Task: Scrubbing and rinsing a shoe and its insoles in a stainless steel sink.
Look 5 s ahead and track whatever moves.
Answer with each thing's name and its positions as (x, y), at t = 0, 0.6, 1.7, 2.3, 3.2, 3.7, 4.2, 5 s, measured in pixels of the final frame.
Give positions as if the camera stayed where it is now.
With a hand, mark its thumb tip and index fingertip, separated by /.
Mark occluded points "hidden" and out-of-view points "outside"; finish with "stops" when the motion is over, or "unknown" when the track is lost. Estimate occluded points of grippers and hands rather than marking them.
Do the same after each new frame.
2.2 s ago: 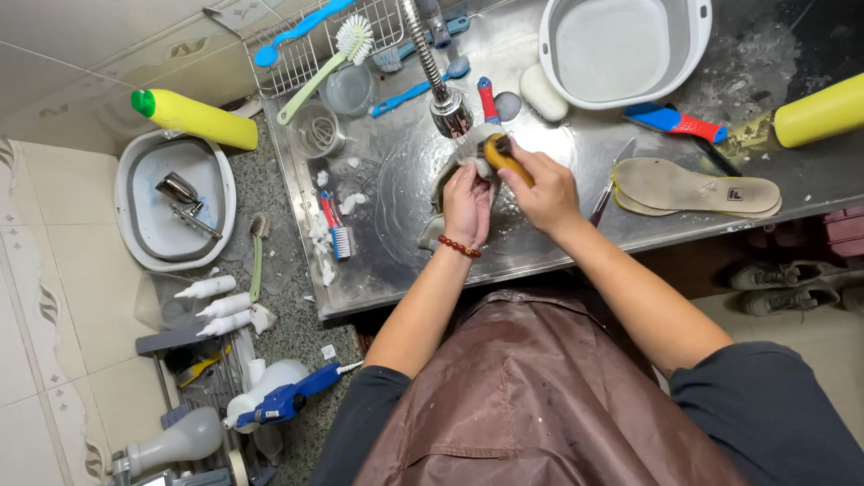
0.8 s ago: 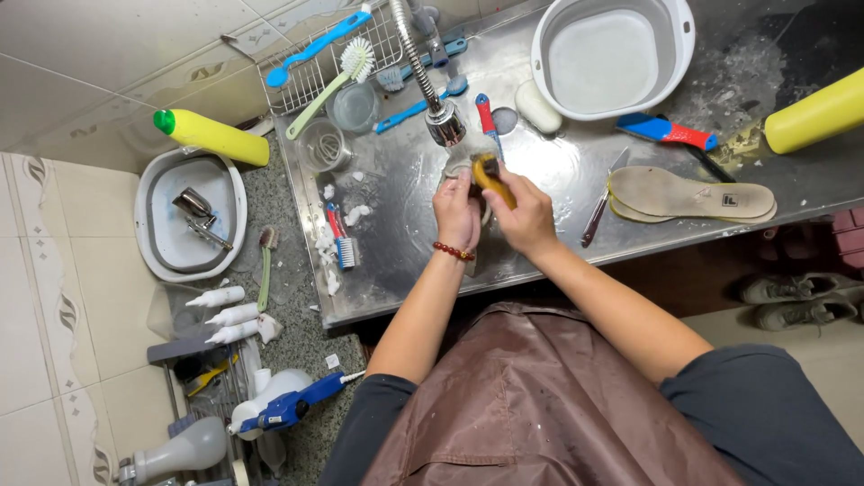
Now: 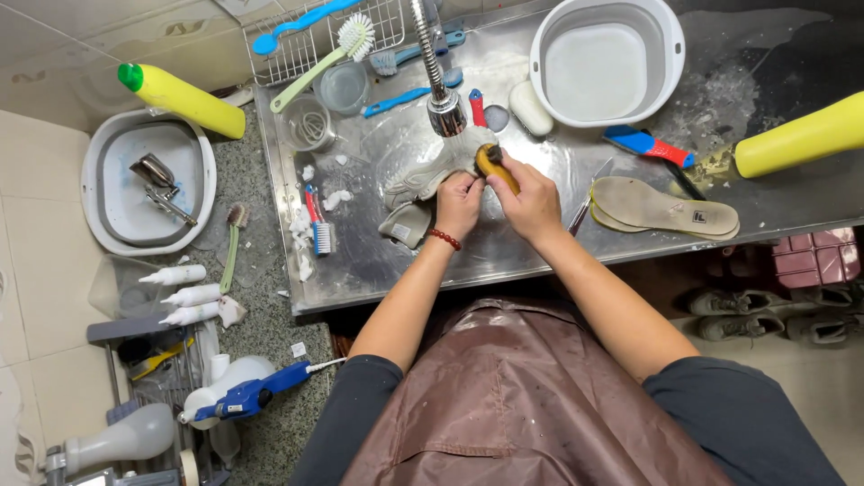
light grey sneaker: (435, 175) (428, 185) (426, 192) (445, 181) (446, 178) (444, 174) (446, 167) (438, 174)
yellow wooden-handled scrub brush: (497, 170) (499, 188) (455, 189) (489, 190) (484, 173) (476, 175) (487, 194) (468, 178)
left hand: (481, 180)/(478, 186) (485, 204)/(484, 202) (441, 201)/(444, 188) (467, 201)/(461, 176) (472, 201)/(470, 188) (471, 197)/(471, 187) (443, 188)/(458, 164) (420, 181)/(473, 167)
right hand: (490, 182)/(500, 160) (492, 200)/(493, 175) (458, 198)/(464, 182) (485, 192)/(491, 173) (481, 189)/(490, 175) (473, 181)/(483, 173) (482, 205)/(488, 181) (468, 195)/(471, 167)

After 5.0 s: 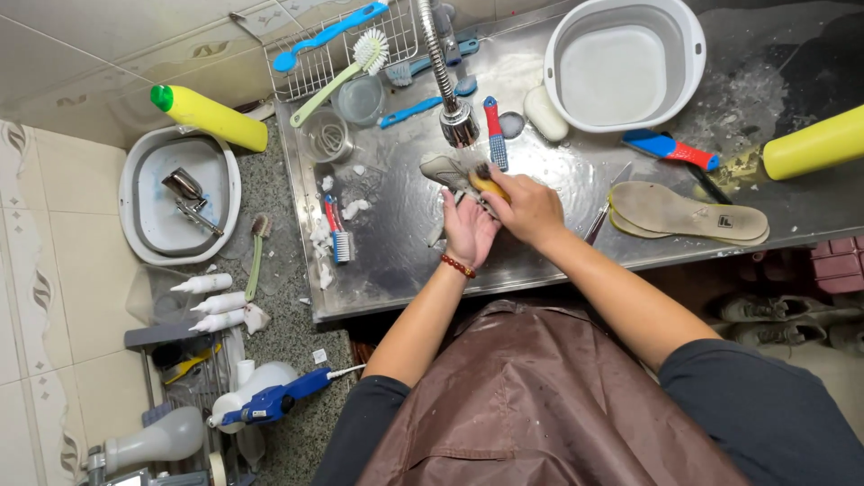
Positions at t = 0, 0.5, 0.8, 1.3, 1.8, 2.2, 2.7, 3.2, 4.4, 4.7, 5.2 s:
light grey sneaker: (459, 182) (460, 179) (480, 209) (473, 206) (475, 196) (482, 188) (489, 208) (489, 209) (494, 189) stops
yellow wooden-handled scrub brush: (489, 186) (484, 199) (477, 174) (485, 182) (487, 194) (528, 198) (536, 209) (544, 219) (556, 189) (492, 179) (485, 187)
left hand: (441, 189)/(494, 175) (448, 189)/(490, 180) (486, 194)/(494, 199) (490, 202)/(485, 195) (505, 213)/(498, 194) (521, 201)/(500, 189) (461, 222)/(435, 208) (482, 168)/(473, 167) (473, 197)/(480, 180) (487, 207)/(489, 179) (483, 203)/(484, 175)
right hand: (489, 202)/(492, 175) (487, 212)/(485, 181) (481, 193)/(480, 165) (484, 191)/(485, 162) (494, 201)/(492, 178) (531, 214)/(529, 183) (491, 198)/(476, 184) (499, 165)/(499, 162) (558, 212)/(564, 176) (498, 194)/(497, 167) (495, 198)/(486, 175)

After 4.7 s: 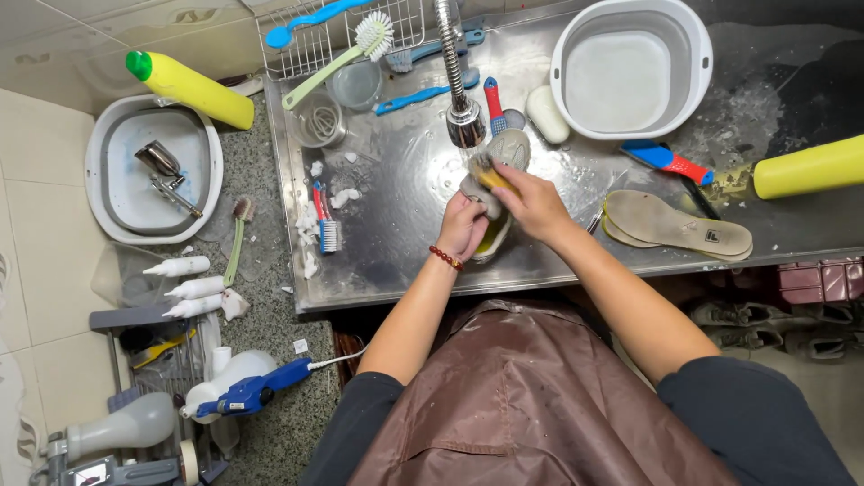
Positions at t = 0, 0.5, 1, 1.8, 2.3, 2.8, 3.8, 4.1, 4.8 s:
yellow wooden-handled scrub brush: (493, 178) (486, 185) (469, 183) (491, 172) (474, 177) (461, 175) (483, 165) (491, 190) (483, 180)
left hand: (484, 206)/(487, 178) (479, 200)/(483, 173) (476, 193)/(479, 168) (458, 174)/(472, 162) (464, 186)/(470, 165) (476, 196)/(478, 169) (490, 199)/(492, 171) (471, 187)/(474, 162) (481, 187)/(480, 159)
right hand: (498, 193)/(499, 165) (494, 197)/(487, 174) (484, 198)/(479, 178) (494, 193)/(494, 167) (486, 190)/(488, 167) (481, 190)/(480, 171) (488, 177)/(485, 159) (502, 203)/(503, 176) (496, 193)/(495, 165)

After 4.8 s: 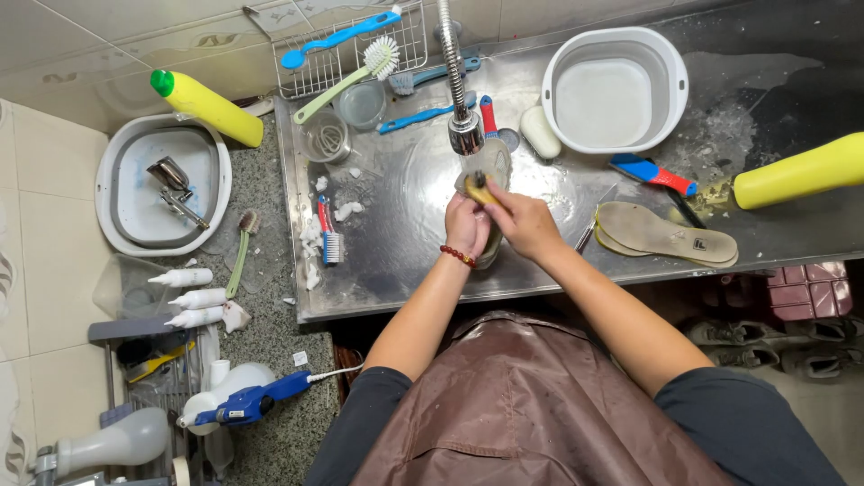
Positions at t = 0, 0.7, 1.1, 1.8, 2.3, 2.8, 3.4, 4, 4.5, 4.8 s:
light grey sneaker: (486, 189) (493, 189) (491, 193) (482, 204) (474, 202) (463, 186) (451, 156) (482, 168) (503, 162) (476, 174)
yellow wooden-handled scrub brush: (482, 192) (516, 203) (552, 212) (555, 221) stops
left hand: (479, 200)/(478, 173) (480, 200)/(484, 176) (466, 178)/(469, 176) (470, 188)/(453, 171) (454, 148)/(449, 154) (466, 205)/(428, 172) (456, 206)/(435, 157) (471, 188)/(474, 189) (478, 181)/(477, 180) (472, 191)/(476, 184)
right hand: (495, 204)/(494, 177) (522, 220)/(522, 193) (549, 232)/(557, 203) (492, 166)/(494, 183) (486, 224)/(498, 197) (491, 196)/(488, 200) (478, 197)/(485, 203) (493, 196)/(517, 169) (503, 207)/(531, 170) (492, 205)/(502, 171)

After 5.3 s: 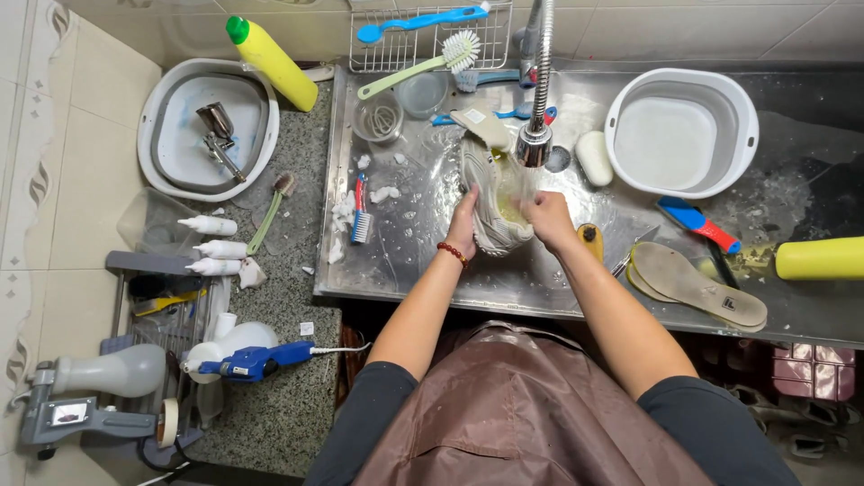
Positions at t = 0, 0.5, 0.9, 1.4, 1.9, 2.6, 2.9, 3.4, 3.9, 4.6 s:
light grey sneaker: (493, 192) (475, 189) (458, 188) (454, 161) (472, 165) (457, 146) (450, 146) (441, 160) (423, 141) (470, 166)
left hand: (469, 184)/(487, 180) (454, 186)/(473, 185) (452, 188)/(452, 183) (463, 192)/(424, 159) (462, 220)/(447, 161) (456, 199)/(428, 138) (449, 199)/(419, 141) (445, 208)/(409, 155) (454, 191)/(387, 162) (408, 141)/(432, 129)
right hand: (516, 202)/(513, 201) (526, 152)/(531, 116) (543, 146)/(544, 82) (501, 193)/(514, 171) (485, 197)/(483, 168) (474, 157)/(470, 144) (475, 171)/(468, 143) (475, 185)/(478, 166) (473, 167)/(452, 171) (499, 120)/(467, 132)

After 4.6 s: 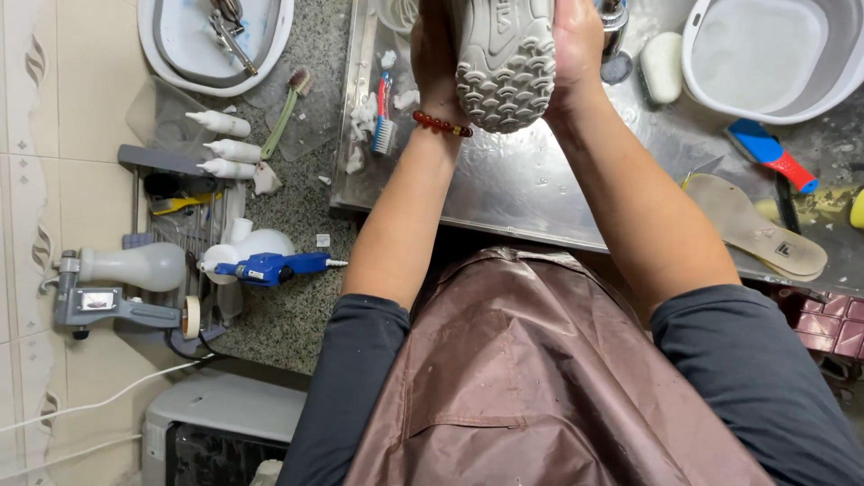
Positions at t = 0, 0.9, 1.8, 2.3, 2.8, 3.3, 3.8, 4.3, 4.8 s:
light grey sneaker: (505, 47) (502, 38) (489, 57) (506, 41) (481, 66) (439, 47) (443, 31) (448, 12) (421, 56)
left hand: (429, 7)/outside (432, 10)/outside (438, 63)/(458, 44) outside (429, 49)/(436, 39) (464, 96)/(392, 28) unknown
right hand: outside outside (533, 35)/(490, 40) outside (528, 35)/(499, 46) (496, 100)/(516, 91) unknown

